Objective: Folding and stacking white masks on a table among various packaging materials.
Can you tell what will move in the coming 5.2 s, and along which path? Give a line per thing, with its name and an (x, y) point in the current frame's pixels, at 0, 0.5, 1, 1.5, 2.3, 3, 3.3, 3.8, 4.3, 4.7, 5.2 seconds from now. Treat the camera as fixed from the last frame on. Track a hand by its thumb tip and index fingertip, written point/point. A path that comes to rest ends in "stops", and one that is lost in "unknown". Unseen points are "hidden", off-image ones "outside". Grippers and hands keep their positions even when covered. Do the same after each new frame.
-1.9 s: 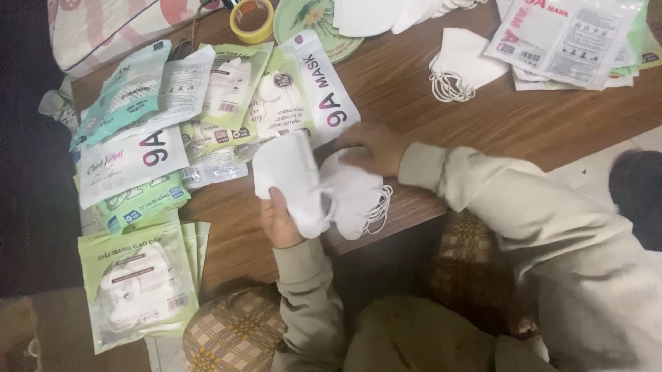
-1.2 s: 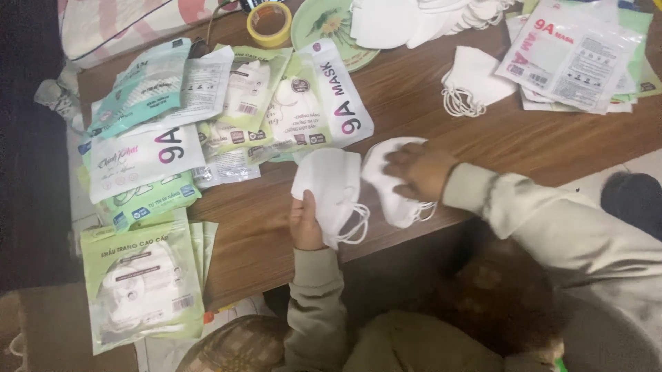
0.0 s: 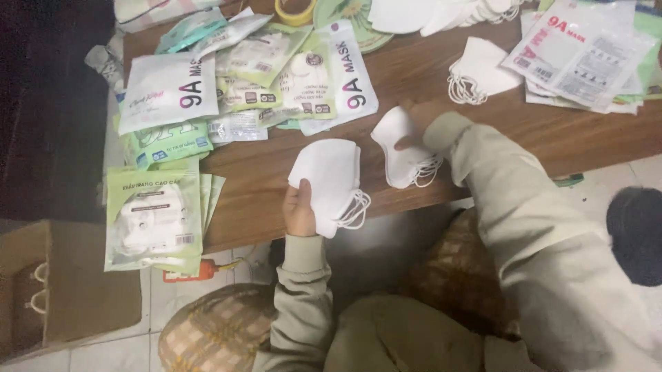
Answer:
stack of white masks: (328, 181) (352, 174) (360, 158) (358, 149) (341, 114) (350, 133) (351, 133) (359, 146) (349, 133) (346, 139) (348, 139)
white folded mask: (401, 143) (401, 143) (401, 143) (416, 120) (413, 106) (360, 135) (358, 138) (362, 151) (352, 139) (349, 145) hidden
white folded mask: hidden hidden hidden hidden hidden (393, 39) (393, 39) (393, 39) (393, 39) (386, 39) (335, 64)
left hand: (305, 177)/(305, 168) (330, 166)/(330, 158) (337, 153)/(336, 149) (340, 140)/(333, 136) (323, 105)/(326, 105) (324, 110)/(334, 111) (332, 112)/(342, 113) (336, 128)/(341, 129) (324, 125)/(334, 111) (329, 131)/(333, 121) (333, 119)/(337, 117)
right hand: (392, 145)/(403, 104) (396, 141)/(413, 107) (393, 135)/(409, 101) (417, 101)/(427, 81) (435, 83)/(440, 74) (373, 108)/(375, 106) (365, 106)/(368, 105) (404, 110)/(423, 76) (404, 111)/(426, 69) (421, 78)/(424, 70) (365, 107)/(368, 106)

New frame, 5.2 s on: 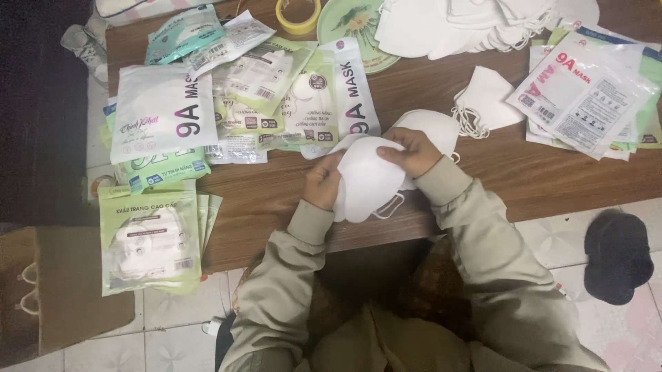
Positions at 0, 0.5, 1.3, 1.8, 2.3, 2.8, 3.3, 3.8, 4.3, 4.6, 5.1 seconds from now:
white folded mask: (428, 135) (428, 135) (428, 135) (425, 135) (383, 167) (366, 176) (365, 179) stops
white folded mask: hidden hidden hidden hidden (425, 143) (425, 143) (425, 143) (414, 149) stops
left hand: (343, 158)/(347, 153) (337, 157)/(347, 155) (339, 157)/(345, 155) (331, 157)/(337, 154) stops
right hand: (376, 148)/(379, 145) (389, 134)/(392, 130) (420, 140)/(437, 108) (447, 105)/(451, 100) (395, 133)/(393, 127) (391, 134)/(392, 127) (420, 145)/(438, 113) (431, 120)/(435, 111) (432, 119)/(430, 114) (432, 120)/(432, 118) (433, 126)/(430, 119)

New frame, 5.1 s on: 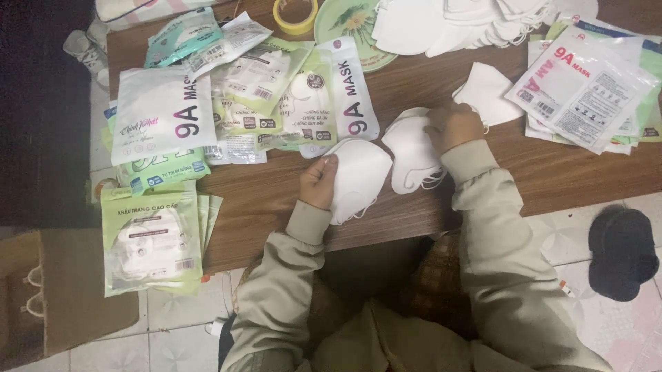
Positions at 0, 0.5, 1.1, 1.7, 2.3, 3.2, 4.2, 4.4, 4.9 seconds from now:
white folded mask: (411, 149) (409, 153) (419, 128) (369, 177) stops
left hand: (332, 157)/(340, 157) (333, 157)/(339, 157) (324, 156)/(332, 152) (329, 157)/(340, 152) (338, 158)/(344, 157) (349, 169)/(351, 159) stops
right hand: (432, 123)/(429, 116) (425, 124)/(423, 120) (441, 98)/(445, 96) (382, 143)/(382, 139) (370, 145)/(379, 129) (379, 143)/(378, 124) (413, 143)/(431, 103) stops

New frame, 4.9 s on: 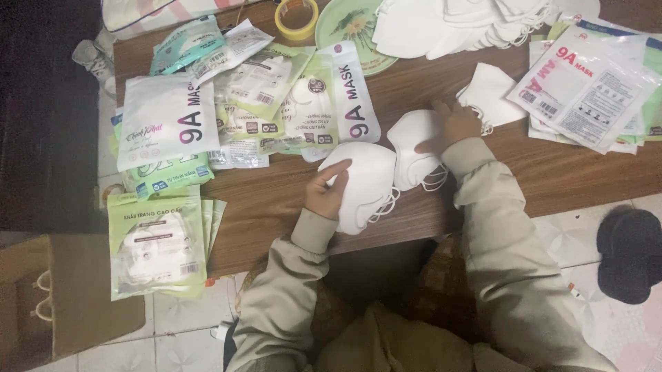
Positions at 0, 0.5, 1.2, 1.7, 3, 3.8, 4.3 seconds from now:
stack of white masks: (362, 183) (361, 183) (350, 181) (358, 192) (343, 220) (347, 174) (326, 199)
white folded mask: (416, 147) (408, 150) (394, 155) (361, 203) hidden hidden hidden
left hand: (347, 173)/(349, 163) (347, 173)/(348, 162) (338, 163)/(344, 161) (337, 177)/(338, 169) (286, 194)/(331, 206) (260, 189)/(283, 183) (307, 172)/(313, 179)
right hand: (415, 147)/(435, 104) (431, 113)/(432, 116) (418, 108)/(419, 107) (393, 157)/(376, 144) (356, 204)/(357, 178) (366, 172)/(369, 154) (339, 206)/(346, 184)

